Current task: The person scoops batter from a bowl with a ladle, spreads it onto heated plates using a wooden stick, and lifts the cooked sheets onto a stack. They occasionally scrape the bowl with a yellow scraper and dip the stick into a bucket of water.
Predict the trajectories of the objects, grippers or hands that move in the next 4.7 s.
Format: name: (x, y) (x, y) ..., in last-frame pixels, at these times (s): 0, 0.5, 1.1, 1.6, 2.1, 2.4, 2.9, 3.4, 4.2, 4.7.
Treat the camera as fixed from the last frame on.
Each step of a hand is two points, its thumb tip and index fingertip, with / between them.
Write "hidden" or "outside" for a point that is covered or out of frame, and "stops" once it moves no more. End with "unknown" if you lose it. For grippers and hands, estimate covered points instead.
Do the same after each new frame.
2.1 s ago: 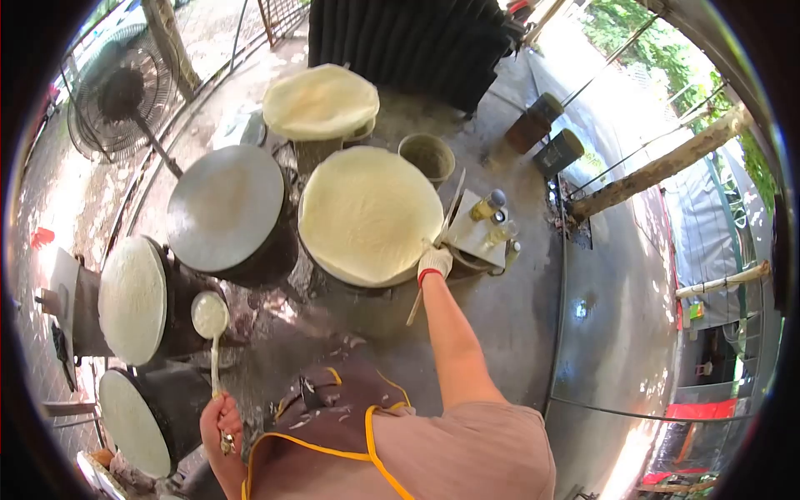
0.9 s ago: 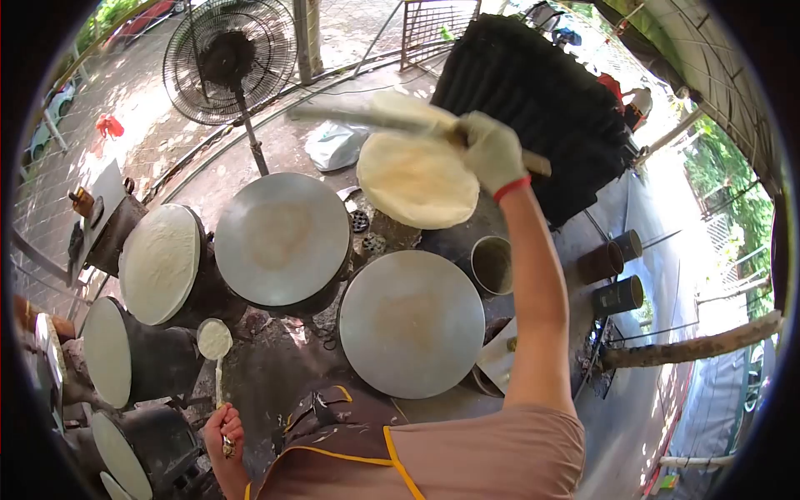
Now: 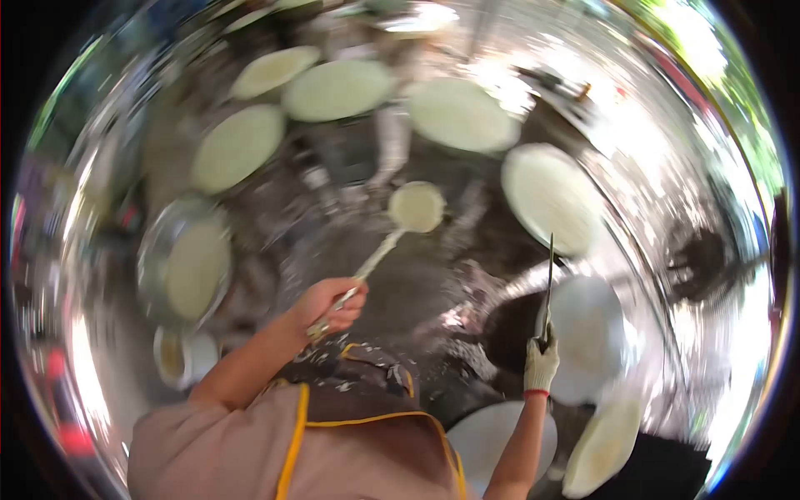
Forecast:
long-handled metal ladle: (382, 250) (177, 300) (147, 280) (166, 273) (126, 235) (66, 201) (155, 222) (366, 409) (490, 493) (531, 470)
flat wooden spreading stick: (548, 306) (205, 262) (171, 265) (189, 255) (152, 246) (96, 196) (191, 221) (375, 456) outside (462, 484)
left hand: (355, 282)/(359, 293) (182, 312)/(185, 317) (151, 295)/(151, 298) (170, 285)/(171, 287) (128, 251)/(127, 259) (75, 223)/(77, 227) (149, 254)/(147, 255) (334, 410)/(325, 406) (469, 477)/(478, 474) (514, 444)/(522, 445)
right hand: (533, 346)/(546, 328) (208, 261)/(218, 259) (171, 266)/(176, 270) (190, 250)/(197, 252) (149, 243)/(154, 244) (96, 204)/(99, 205) (189, 231)/(198, 225) (363, 477)/(378, 466) (419, 495)/(421, 498) (455, 484)/(458, 485)

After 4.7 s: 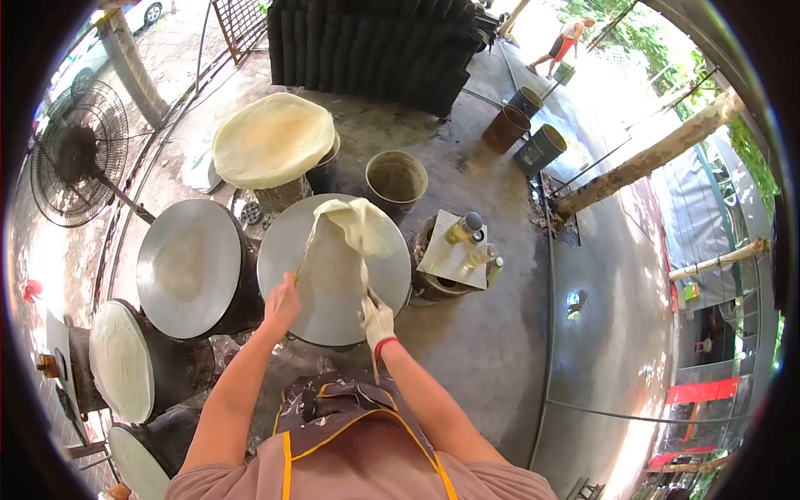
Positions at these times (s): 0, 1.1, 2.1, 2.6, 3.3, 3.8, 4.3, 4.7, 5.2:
long-handled metal ladle: (309, 242) (258, 293) (265, 311) (281, 336) (326, 362) (273, 380) (208, 451) (244, 453) (330, 437)
flat wooden spreading stick: (368, 294) (339, 281) (347, 281) (370, 280) (365, 295) (388, 335) (312, 378) (352, 373) (400, 348)
left hand: (293, 290)/(289, 279) (244, 354)/(238, 340) (287, 367)/(284, 368) (308, 385)/(301, 387) (347, 417)/(336, 414) (304, 436)/(301, 432) (252, 487)/(251, 481) (283, 491)/(277, 483) (357, 473)/(357, 466)
right hand: (371, 304)/(372, 294) (350, 290)/(347, 284) (360, 281)/(353, 281) (378, 276)/(374, 280) (389, 287)/(380, 286) (391, 356)/(385, 350) (311, 382)/(315, 375) (346, 378)/(348, 374) (406, 361)/(405, 356)

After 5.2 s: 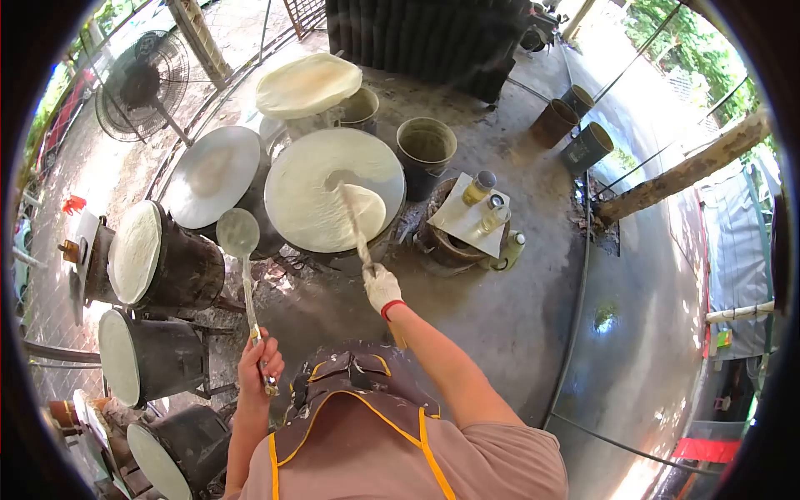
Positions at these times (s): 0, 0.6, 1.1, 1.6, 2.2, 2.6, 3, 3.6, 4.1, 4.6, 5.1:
long-handled metal ladle: (248, 287) (280, 275) (269, 276) (295, 269) (295, 249) (305, 228) (274, 230) (195, 148) (191, 145) (179, 152) (163, 166)
flat wooden spreading stick: (366, 259) (393, 249) (388, 237) (377, 206) (375, 219) (353, 244) (351, 246) (252, 174) (227, 170) (218, 174) (206, 163)
left hand: (259, 341)/(262, 335) (291, 324)/(293, 318) (272, 321)/(274, 315) (293, 305)/(298, 305) (309, 284)/(305, 286) (322, 260)/(319, 263) (276, 268)/(279, 265) (197, 178)/(196, 176) (180, 176)/(182, 170) (167, 186)/(168, 173) (147, 204)/(151, 185)
right hand: (368, 272)/(372, 272) (401, 269)/(402, 264) (382, 238)/(384, 227) (382, 217)/(382, 211) (387, 225)/(382, 224) (365, 258)/(360, 253) (368, 252)/(365, 244) (249, 187)/(254, 182) (223, 178)/(231, 177) (213, 178)/(222, 175) (205, 171)/(211, 172)

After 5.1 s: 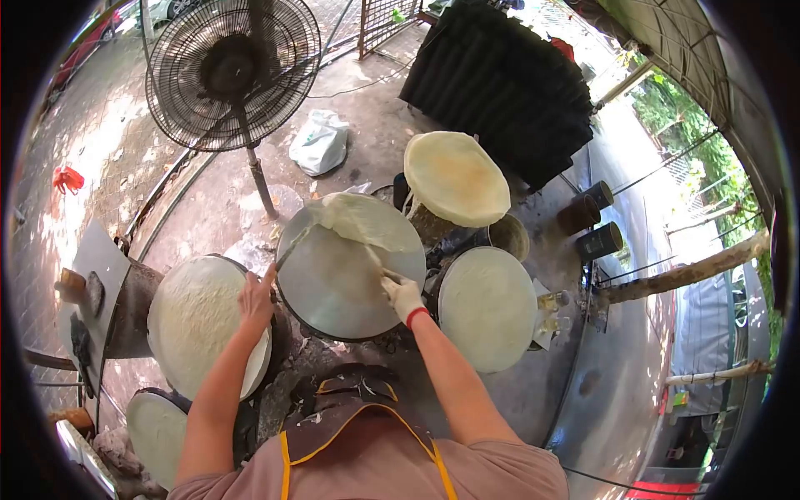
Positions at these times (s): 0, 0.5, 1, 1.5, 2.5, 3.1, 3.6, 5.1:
long-handled metal ladle: (295, 242) (282, 279) (268, 281) (250, 367) (276, 410) (226, 456) (235, 462) (334, 401)
flat wooden spreading stick: (379, 265) (383, 260) (359, 269) (403, 284) (398, 293) (336, 371) (337, 378) (419, 295)
left hand: (262, 293)/(274, 266) (250, 337)/(260, 310) (289, 356)/(280, 343) (302, 399)/(294, 393) (317, 440)/(312, 433) (256, 491)/(255, 482) (262, 499)/(260, 487) (358, 447)/(352, 436)
right hand: (385, 280)/(382, 277) (390, 270)/(388, 264) (380, 271)/(373, 270) (413, 271)/(409, 275) (418, 295)/(412, 296) (325, 379)/(329, 373) (338, 378)/(338, 379) (418, 300)/(420, 287)

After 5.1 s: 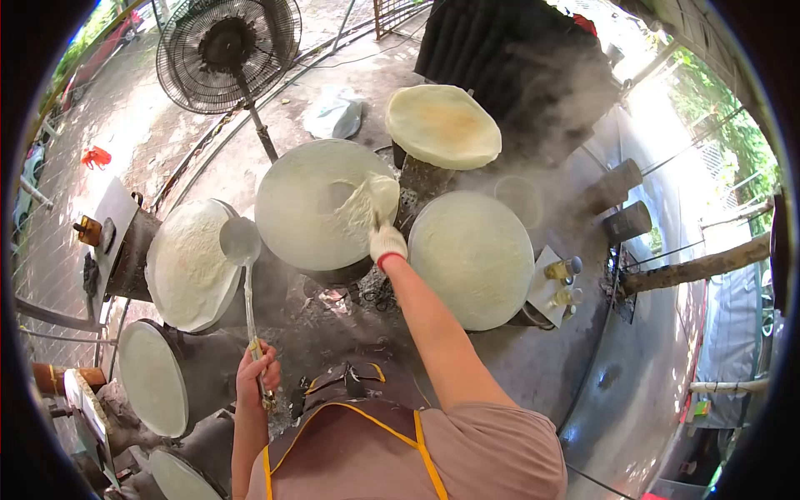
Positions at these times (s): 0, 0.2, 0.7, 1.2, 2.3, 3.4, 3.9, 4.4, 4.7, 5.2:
long-handled metal ladle: (249, 300) (245, 308) (283, 300) (293, 308) (289, 282) (142, 464) (127, 421) (130, 376) (145, 362) (203, 308)
flat wooden spreading stick: (378, 225) (385, 254) (376, 233) (377, 234) (352, 275) (126, 336) (206, 235) (204, 236) (265, 158) (401, 99)
round cooked pastry sheet: (152, 379) (152, 379) (152, 379) (152, 379) (152, 379) (146, 385) (170, 271) (169, 273) (206, 223) (434, 83)
round cooked pastry sheet: (194, 264) (194, 264) (194, 264) (194, 264) (194, 264) (194, 264) (206, 282) (222, 302) (227, 225) (432, 113)
left hand: (264, 358)/(263, 345) (256, 356)/(256, 345) (285, 341)/(288, 333) (297, 343)/(301, 340) (295, 319)/(300, 313) (157, 477)/(155, 472) (140, 439)/(139, 432) (141, 400)/(142, 394) (159, 386)/(160, 379) (209, 342)/(215, 331)
right hand: (374, 229)/(381, 219) (373, 256)/(377, 244) (377, 238)/(377, 232) (380, 239)/(381, 236) (361, 277)/(357, 269) (131, 346)/(136, 339) (196, 246)/(205, 244) (194, 243)/(200, 240) (251, 176)/(254, 171) (416, 102)/(418, 103)

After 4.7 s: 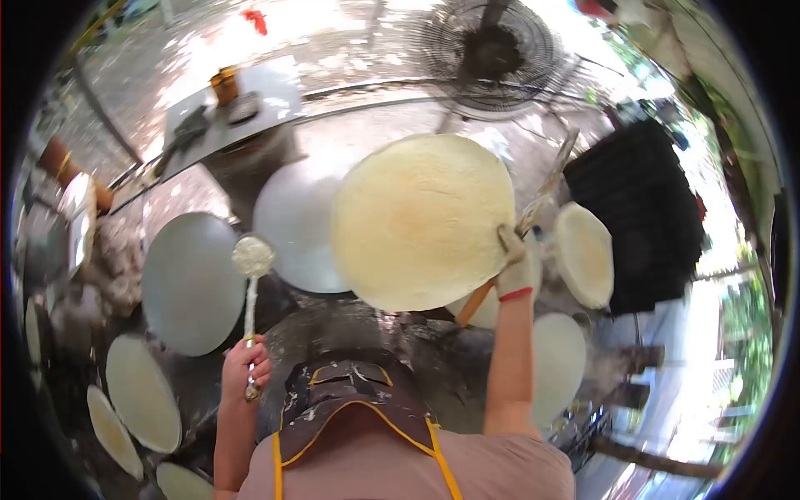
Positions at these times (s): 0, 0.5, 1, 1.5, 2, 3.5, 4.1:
long-handled metal ladle: (250, 306) (399, 316) (382, 377) outside outside outside hidden
flat wooden spreading stick: (522, 225) (602, 242) (549, 243) (254, 446) outside outside hidden
round cooked pastry sheet: (422, 222) (628, 252) (592, 262) stops
round cooked pastry sheet: (422, 230) (606, 263) hidden hidden hidden hidden hidden
left hand: (258, 346)/(260, 337) (389, 354)/(401, 346) (386, 415)/(394, 404) outside outside outside unknown
right hand: (502, 227)/(499, 220) (608, 253)/(607, 253) (552, 262)/(555, 256) (287, 454)/(270, 442) outside outside unknown

